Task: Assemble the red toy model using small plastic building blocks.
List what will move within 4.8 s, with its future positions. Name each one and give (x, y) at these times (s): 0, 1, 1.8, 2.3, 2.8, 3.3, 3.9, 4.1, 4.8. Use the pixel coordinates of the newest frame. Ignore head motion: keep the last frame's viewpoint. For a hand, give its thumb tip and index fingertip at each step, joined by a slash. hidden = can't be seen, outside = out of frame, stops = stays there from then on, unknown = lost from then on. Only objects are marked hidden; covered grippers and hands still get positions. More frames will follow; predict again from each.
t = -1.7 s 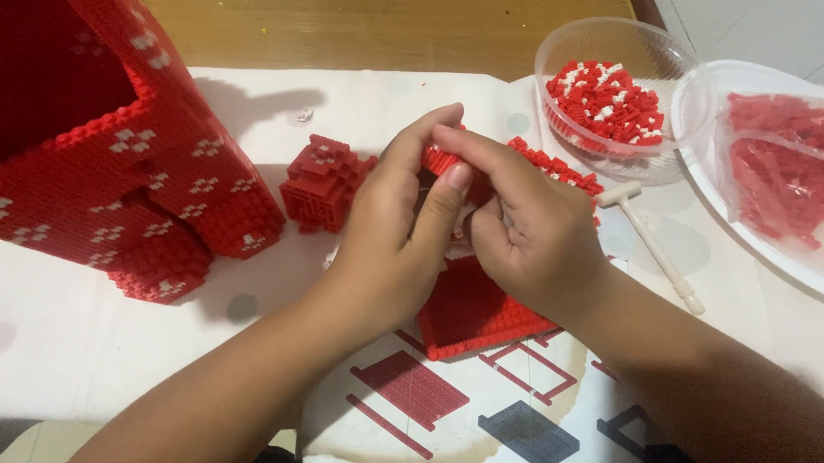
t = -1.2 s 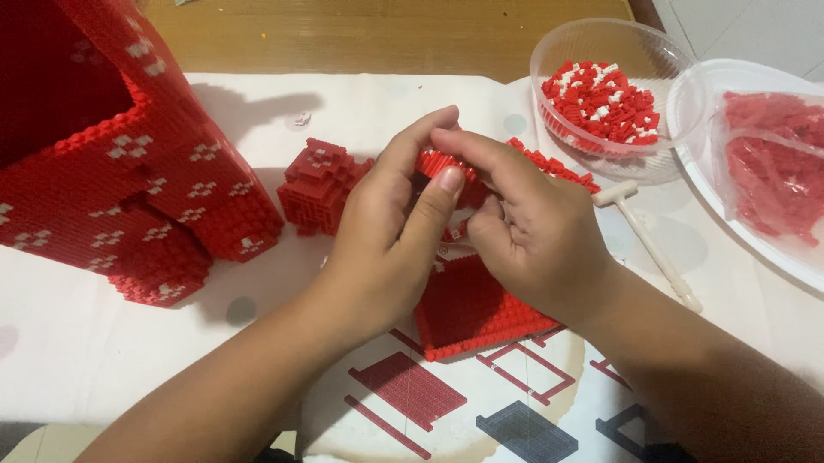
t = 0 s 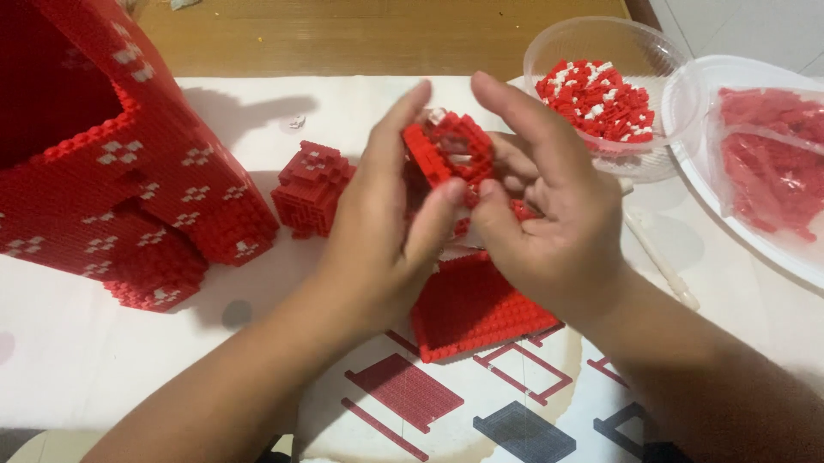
hollow red block assembly with white accents: (449, 152) (449, 170) (445, 172) (487, 217) (488, 221) (489, 221) (489, 230) (476, 214) (452, 183)
left hand: (458, 183)/(423, 90) (432, 166)/(442, 147) (435, 162)/(427, 120) (503, 224)/(473, 144) (493, 222)/(505, 201) (496, 222)/(498, 224) (497, 238)/(509, 219) (482, 208)/(493, 197) (453, 188)/(460, 164)
right hand: (479, 184)/(491, 91) (475, 153)/(459, 134) (508, 151)/(469, 146) (538, 123)/(520, 203) (518, 118)/(528, 202) (512, 121)/(524, 205) (495, 130)/(525, 215) (506, 115)/(512, 196) (477, 153)/(481, 178)

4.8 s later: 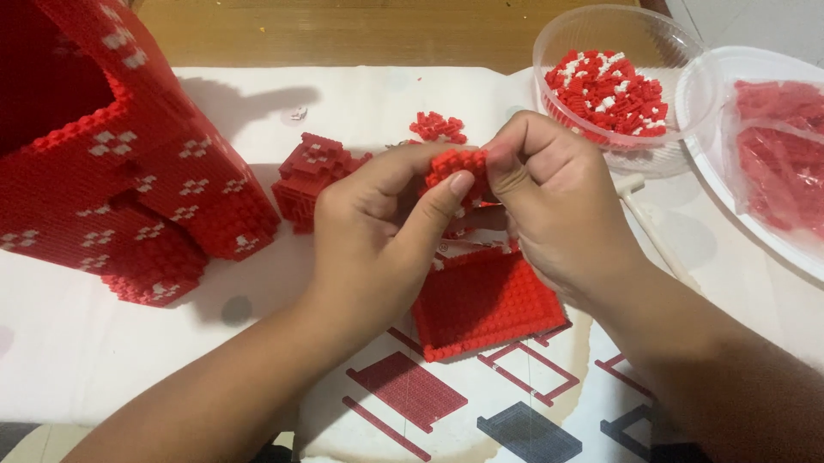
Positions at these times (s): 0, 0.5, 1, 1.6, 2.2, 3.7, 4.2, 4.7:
hollow red block assembly with white accents: (460, 176) (464, 168) (460, 172) (448, 156) (446, 175) (455, 165) (456, 179) (376, 180)
left hand: (461, 181)/(469, 157) (468, 176)/(473, 151) (460, 175)/(465, 151) (439, 149)/(450, 135) (464, 177)/(466, 162) (466, 171)/(456, 148) (460, 172)/(465, 171) (360, 112)/(392, 164)
right hand: (486, 146)/(489, 172) (499, 134)/(494, 163) (497, 140)/(495, 170) (501, 124)/(478, 157) (478, 145)/(481, 175) (488, 135)/(498, 163) (493, 112)/(495, 133) (473, 177)/(476, 191)

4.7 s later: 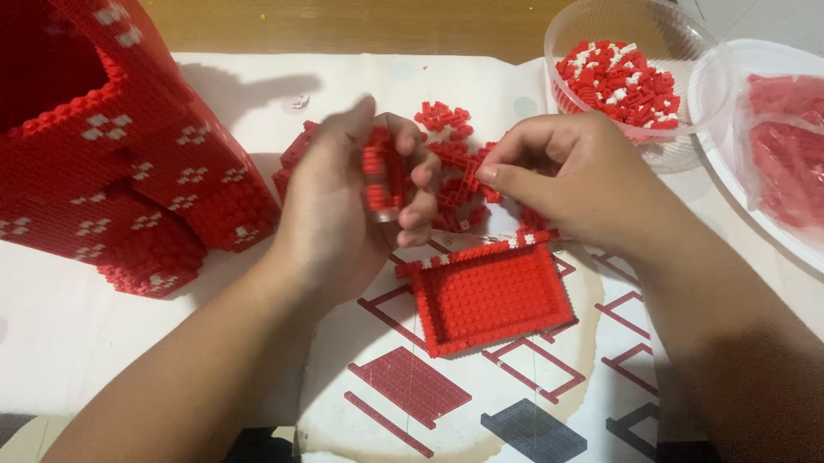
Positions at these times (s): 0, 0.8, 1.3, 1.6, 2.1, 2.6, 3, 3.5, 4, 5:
hollow red block assembly with white accents: (384, 172) (442, 192) (470, 184) (469, 181) (462, 186) stops
small red brick cluster: hidden hidden hidden hidden (449, 138) (473, 156) (468, 154) (474, 170) (465, 151) (470, 170)
left hand: (369, 102)/(400, 156) (408, 150)/(493, 116) (454, 154)/(468, 167) (456, 156)/(462, 161) (444, 152)/(462, 126) (464, 174)/(475, 151) (466, 168)/(463, 134) (483, 186)/(481, 167) (457, 155)/(461, 146) (464, 175)/(477, 175)
right hand: (481, 171)/(484, 185) (511, 155)/(494, 183) (478, 175)/(484, 195) (482, 165)/(470, 178) (527, 111)/(499, 120) (499, 137)/(483, 122) (476, 153)/(483, 149) (501, 148)/(496, 160) (476, 160)/(469, 178) (478, 157)/(461, 129)

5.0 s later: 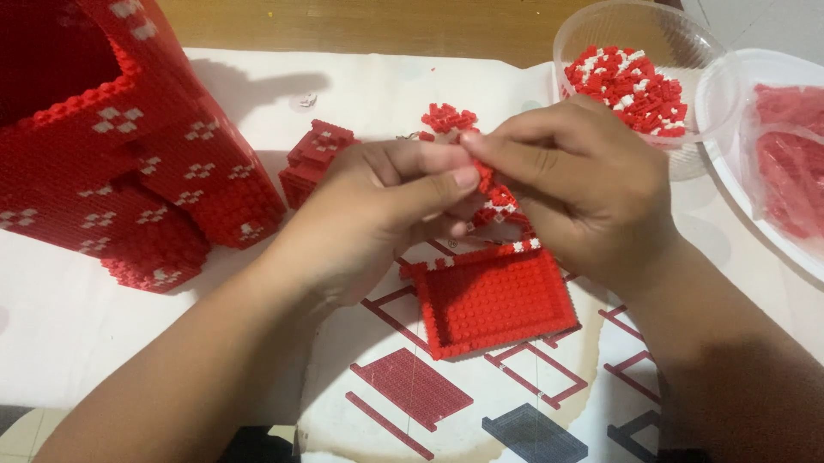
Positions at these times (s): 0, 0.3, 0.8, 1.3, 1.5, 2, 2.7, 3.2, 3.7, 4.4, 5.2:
small red brick cluster: (480, 172) (479, 161) (492, 167) (491, 169) (489, 169) (519, 180) hidden hidden hidden hidden hidden
strip of joined red bricks: hidden hidden hidden hidden hidden hidden hidden hidden hidden (511, 140) (503, 158)
left hand: (474, 178)/(487, 178) (481, 179)/(483, 160) (493, 180)/(492, 161) (489, 180)/(486, 168) (492, 183)/(485, 168) (516, 194)/(521, 178) (486, 202)/(492, 193) (483, 214)/(496, 197) (419, 144)/(457, 124) (467, 157)/(473, 160) (479, 178)/(473, 119)
right hand: (489, 160)/(473, 132) (490, 156)/(492, 147) (500, 159)/(506, 154) (497, 160)/(501, 159) (495, 161)/(499, 159) (534, 99)/(531, 114) (512, 171)/(520, 197) (494, 173)/(511, 190) (485, 180)/(490, 172) (504, 147)/(514, 149) (497, 162)/(520, 194)

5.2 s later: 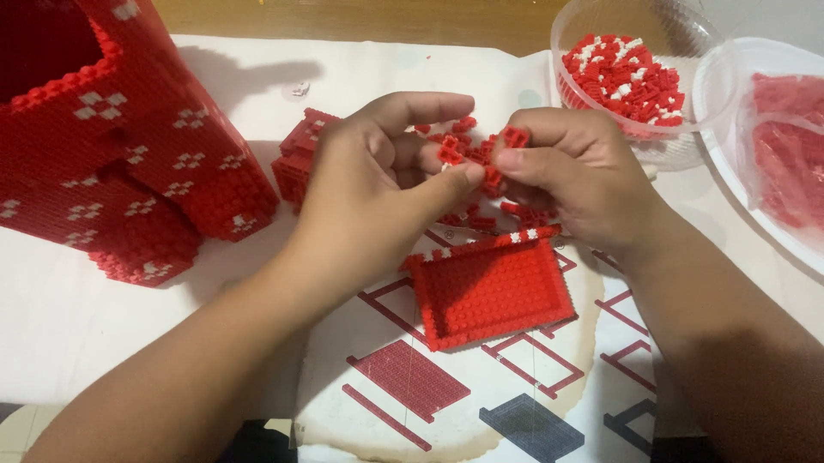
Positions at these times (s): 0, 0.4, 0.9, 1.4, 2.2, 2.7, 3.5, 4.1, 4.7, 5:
hollow red block assembly with white accents: (465, 177) (465, 177) (465, 177) (465, 177) (465, 177) (465, 177) (464, 169) (404, 58) (401, 67) (401, 64)
strip of joined red bricks: (505, 150) (626, 190) (522, 130) (499, 155) (591, 182) hidden hidden hidden hidden hidden
small red brick: hidden hidden hidden hidden hidden hidden hidden hidden (473, 158) (495, 180)
left hand: (480, 172)/(474, 110) (465, 150)/(462, 119) (476, 150)/(481, 172) (466, 178)/(459, 207) (452, 143)/(423, 199) (466, 137)/(484, 126) (448, 200)/(442, 196) (360, 54)/(385, 79) (345, 59)/(384, 82) (352, 57)/(388, 81)
right hand: (499, 155)/(522, 188) (627, 197)/(608, 234) (521, 127)/(514, 163) (518, 134)/(527, 178) (587, 173)/(590, 204) (545, 156)/(539, 178) (510, 158)/(499, 159) (445, 189)/(447, 172) (473, 166)/(483, 161) (503, 188)/(502, 176)

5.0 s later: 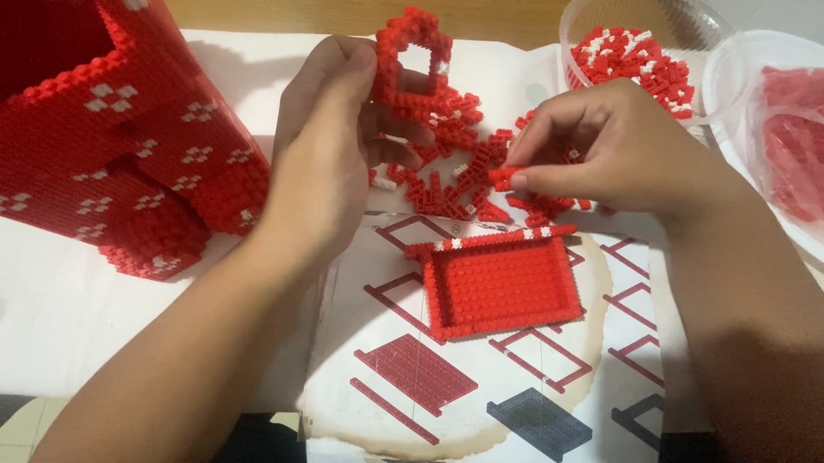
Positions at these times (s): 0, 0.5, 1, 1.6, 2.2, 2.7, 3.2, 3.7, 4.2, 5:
hollow red block assembly with white accents: (413, 60) (412, 56) (413, 57) (414, 58) (411, 59) (411, 62) (411, 66) (422, 82) (448, 153) hidden
long thin red brick: hidden hidden hidden hidden (482, 149) (503, 151) (472, 196) (472, 196) (472, 196) hidden
left hand: (364, 54)/(399, 77) (362, 51)/(386, 76) (366, 50)/(393, 80) (365, 50)/(389, 79) (363, 52)/(381, 92) (365, 53)/(392, 79) (367, 59)/(392, 84) (378, 80)/(410, 94) (431, 200)/(434, 174) (468, 197)/(472, 185)
right hand: (512, 184)/(511, 173) (470, 186)/(430, 189) (478, 195)/(456, 198) (490, 191)/(458, 184) (493, 137)/(483, 151) (521, 145)/(529, 111) (509, 157)/(518, 125) (513, 224)/(509, 210) (516, 201)/(520, 195) (467, 219)/(483, 189)

